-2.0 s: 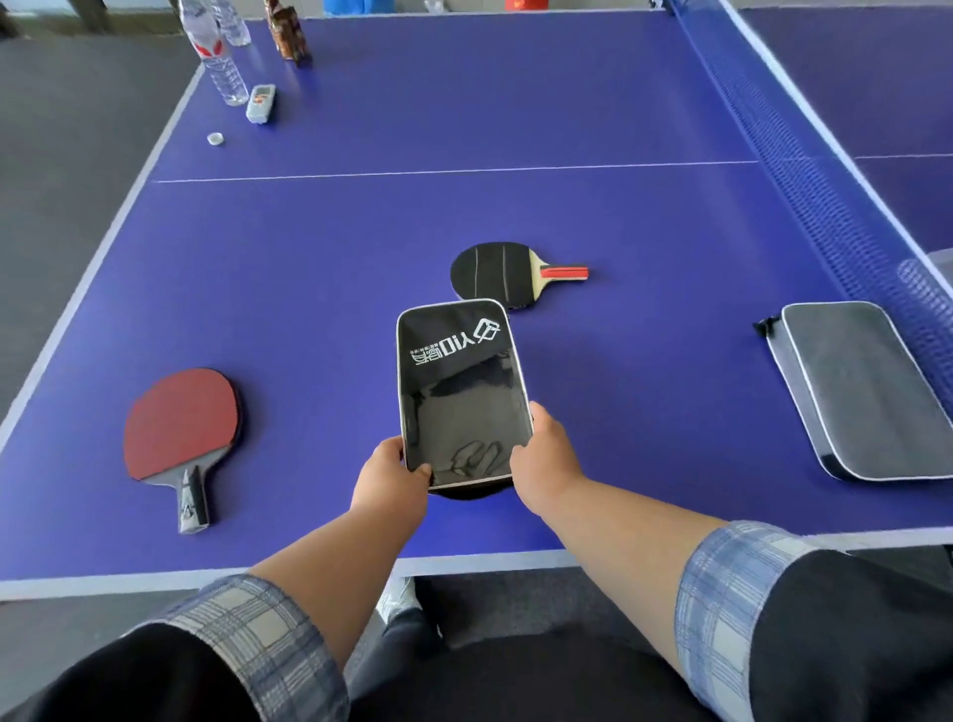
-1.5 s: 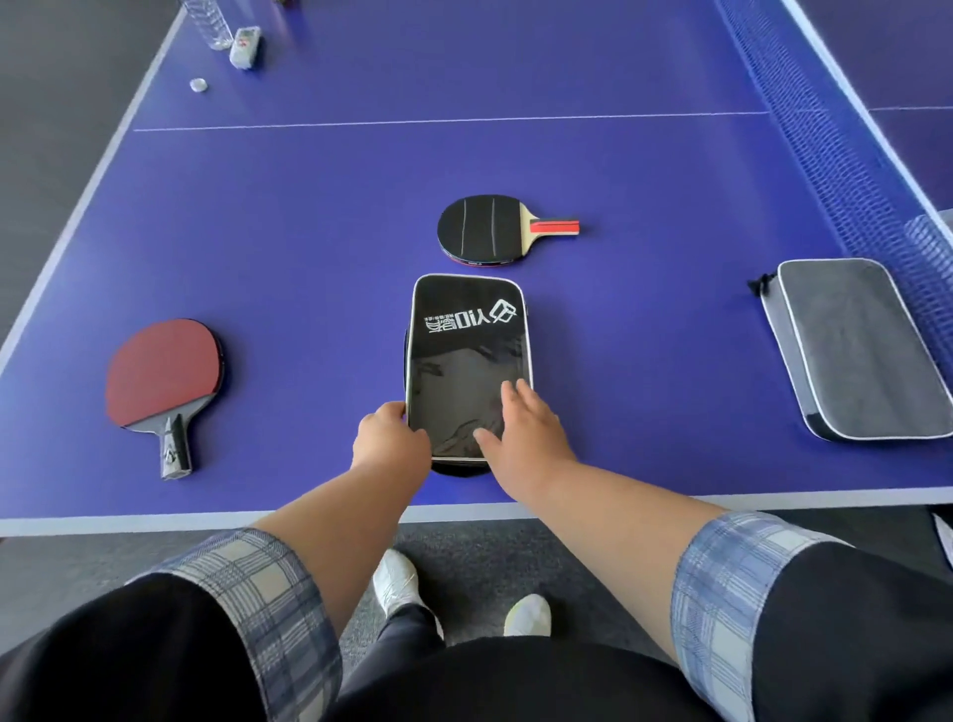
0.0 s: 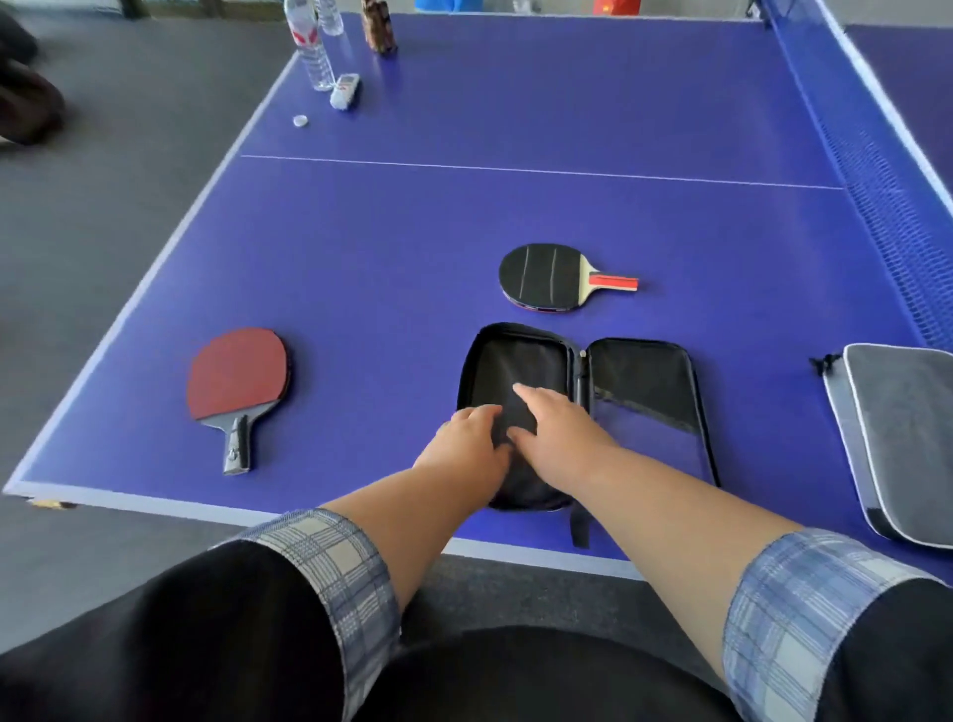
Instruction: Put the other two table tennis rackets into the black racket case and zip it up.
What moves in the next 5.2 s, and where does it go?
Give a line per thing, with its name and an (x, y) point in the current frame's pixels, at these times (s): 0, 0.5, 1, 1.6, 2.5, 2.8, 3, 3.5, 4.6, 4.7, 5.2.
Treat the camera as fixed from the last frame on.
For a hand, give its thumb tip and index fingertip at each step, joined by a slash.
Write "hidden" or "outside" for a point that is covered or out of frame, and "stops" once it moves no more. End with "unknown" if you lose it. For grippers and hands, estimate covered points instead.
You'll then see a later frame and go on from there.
red racket with grey handle: (238, 387) (238, 387) (255, 382) (437, 359) (518, 401) (503, 423) stops
black racket with red-striped handle: (554, 277) (554, 277) (554, 277) (554, 277) (554, 277) (554, 277) (554, 277) (548, 278) (523, 363) (521, 370) (520, 381)
left hand: (504, 438)/(496, 400) (190, 403)/(203, 387) (199, 380)/(206, 376) (368, 351)/(384, 339) (482, 400)/(481, 397) (502, 333)/(497, 309) (506, 298)/(502, 280) (514, 291)/(501, 284) (496, 328)/(516, 328) (489, 332)/(515, 325) (486, 351)/(519, 335)
right hand: (511, 428)/(517, 384) (280, 377)/(290, 366) (272, 375)/(285, 367) (454, 367)/(459, 354) (550, 404)/(570, 385) (602, 328)/(619, 316) (614, 289)/(621, 280) (619, 292)/(628, 271) (512, 440)/(520, 441) (504, 445)/(518, 446) (503, 462)/(522, 462)

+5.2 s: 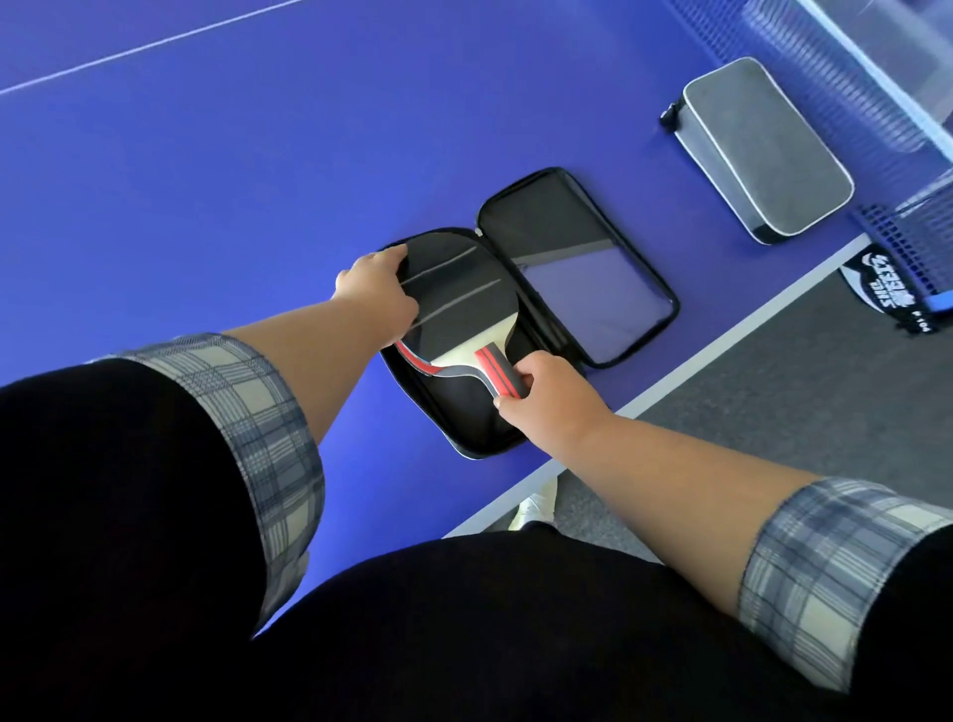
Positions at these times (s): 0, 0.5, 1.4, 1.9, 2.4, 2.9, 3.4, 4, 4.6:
black racket case with clear window: (533, 310) (533, 311) (568, 266) (478, 313) (454, 336) (451, 341) stops
black racket with red-striped handle: (462, 305) (452, 338) stops
left hand: (393, 296)/(411, 254) (423, 296)/(428, 240) (615, 239)/(570, 248) (443, 320)/(407, 287) (411, 379)/(371, 313) (396, 359)/(361, 329) (474, 272)/(437, 237) (474, 272)/(442, 245) (472, 274)/(441, 246)
right hand: (496, 398)/(511, 384) (631, 305)/(646, 291) (664, 294)/(648, 274) (496, 427)/(466, 355) (489, 396)/(474, 349) (511, 293)/(514, 308) (487, 238)/(466, 239) (476, 237)/(472, 243) (471, 221)/(472, 236)

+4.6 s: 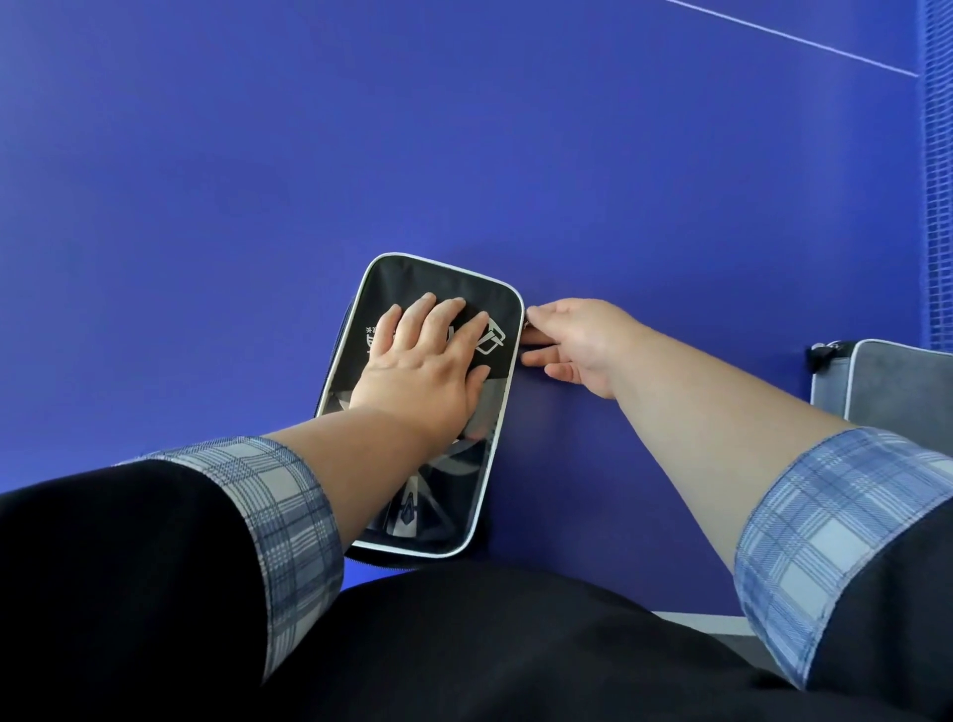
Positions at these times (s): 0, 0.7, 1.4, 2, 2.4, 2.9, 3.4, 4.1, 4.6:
black racket case with clear window: (423, 405) (429, 401) (428, 407) (411, 415) (417, 411) (409, 409) (405, 413) (375, 357) (357, 341)
left hand: (479, 361)/(476, 310) (479, 364)/(472, 312) (499, 379)/(484, 308) (334, 265)/(357, 230) (361, 264)/(397, 277) (351, 258)/(351, 266) (325, 327)/(315, 335) (255, 323)/(254, 337) (192, 356)/(200, 362)
right hand: (528, 307)/(520, 319) (451, 245)/(451, 255) (360, 240)/(346, 262) (400, 330)/(432, 280) (391, 330)/(436, 276) (371, 324)/(438, 271) (372, 322)/(443, 270) (328, 316)/(343, 239) (335, 317)/(357, 243)

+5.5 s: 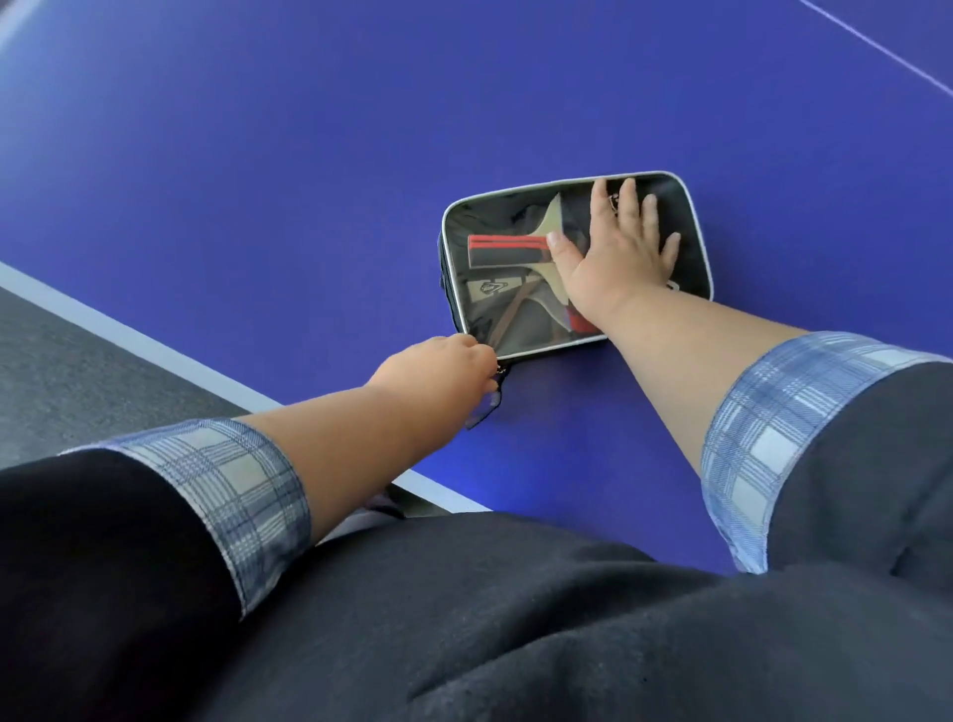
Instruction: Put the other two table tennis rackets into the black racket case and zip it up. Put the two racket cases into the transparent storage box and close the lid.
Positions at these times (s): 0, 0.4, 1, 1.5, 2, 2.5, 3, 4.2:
black racket case with clear window: (575, 268) (571, 265) (733, 357) outside outside outside outside hidden
black racket with red-striped handle: (554, 250) (554, 250) (757, 333) outside outside outside outside hidden
left hand: (482, 374)/(476, 377) (474, 278)/(454, 280) (626, 270)/(669, 208) outside outside outside outside unknown
right hand: (555, 233)/(601, 187) (687, 265)/(695, 257) (864, 456)/(815, 482) outside outside outside outside unknown

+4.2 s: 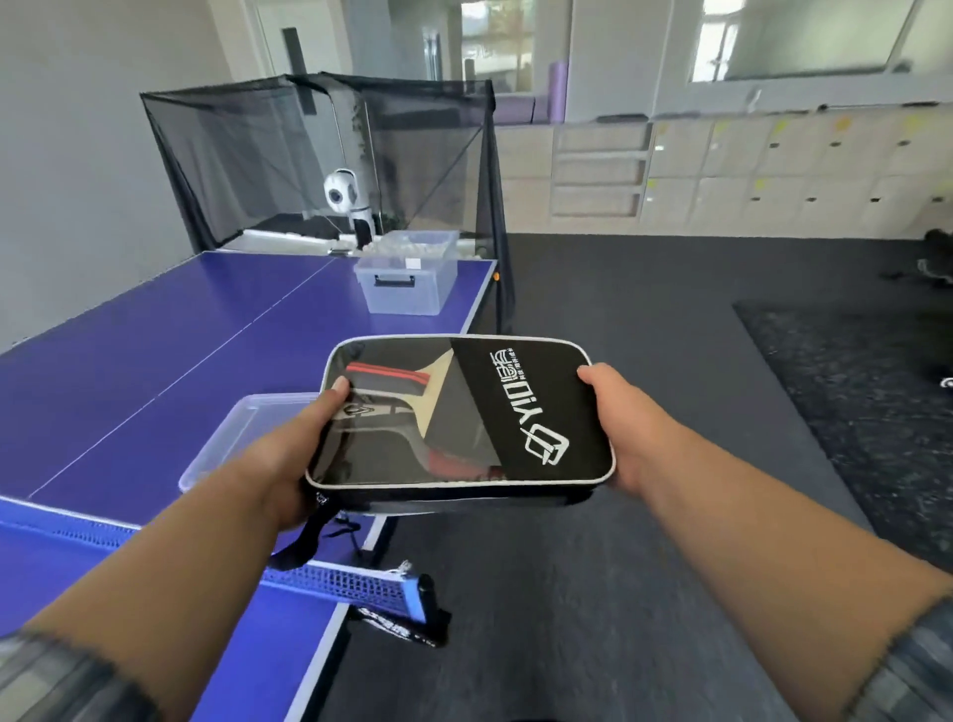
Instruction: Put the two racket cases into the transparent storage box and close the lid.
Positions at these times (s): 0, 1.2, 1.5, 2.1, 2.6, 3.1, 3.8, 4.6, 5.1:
black racket case with clear window: (465, 414) (532, 205) (519, 205) (440, 204) (412, 233) (416, 262) (416, 275) (419, 265) (419, 265)
black racket with red-striped handle: (444, 393) (527, 196) (514, 198) (433, 202) (404, 235) (409, 266) (410, 279) stops
grey racket case: (462, 506) (534, 254) (524, 246) (452, 238) hidden hidden hidden hidden hidden
left hand: (357, 384)/(377, 419) (492, 190)/(494, 212) (484, 194)/(486, 214) (411, 201)/(412, 217) (387, 242)/(393, 256) (390, 267)/(406, 286) (395, 281)/(408, 293) (402, 213)/(387, 225) (441, 143)/(417, 143)
right hand: (578, 373)/(553, 390) (586, 203)/(575, 210) (558, 200)/(551, 206) (464, 198)/(460, 201) (420, 223)/(417, 226) (415, 254)/(418, 261) (410, 266)/(415, 273) (408, 206)/(399, 209) (448, 138)/(433, 134)

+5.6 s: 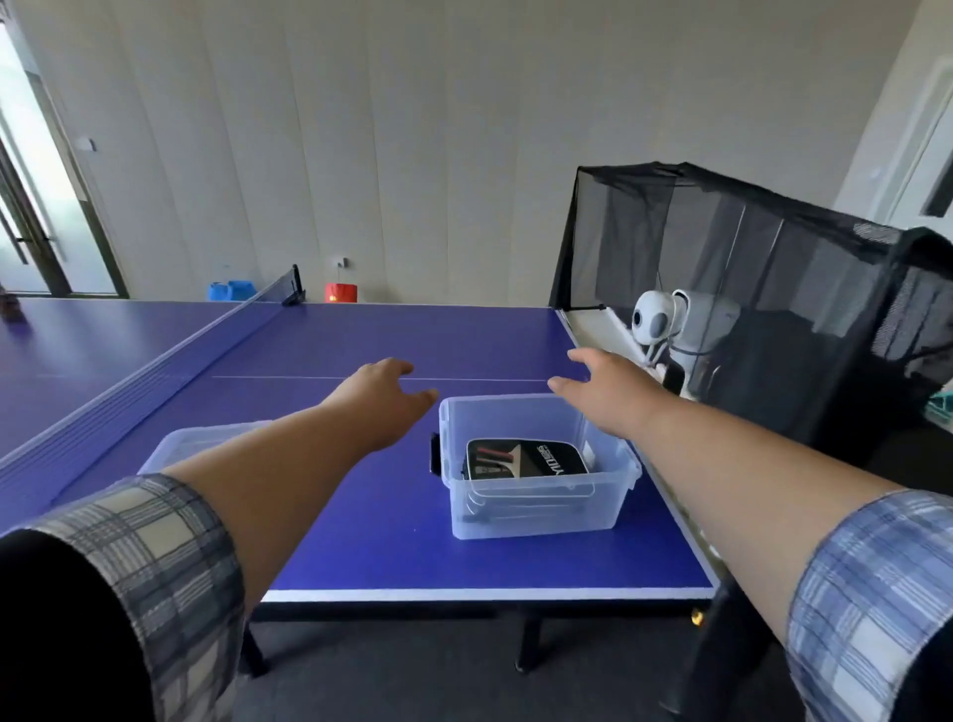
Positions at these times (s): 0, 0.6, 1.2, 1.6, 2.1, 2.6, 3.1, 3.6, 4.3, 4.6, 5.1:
transparent storage box lid: (194, 445) (194, 445) (194, 445) (187, 477) (251, 420) (422, 386) (491, 421) (519, 420) (535, 424) stops
left hand: (432, 386)/(406, 359) (300, 509)/(270, 495) (111, 536)/(96, 535) (119, 528)/(96, 543) (186, 444)/(194, 458) (385, 416)/(390, 428) (492, 446)/(488, 410) (513, 480)/(552, 460) (608, 457)/(603, 451) (601, 414)/(588, 396) (598, 415)/(591, 392)
right hand: (551, 376)/(572, 347) (425, 442)/(427, 429) (238, 495)/(245, 499) (231, 500)/(258, 507) (319, 445)/(315, 443) (434, 426)/(446, 420) (562, 436)/(560, 428) (598, 419)/(597, 418) (603, 424)/(607, 412) (601, 426)/(609, 413) (598, 420)/(619, 443)

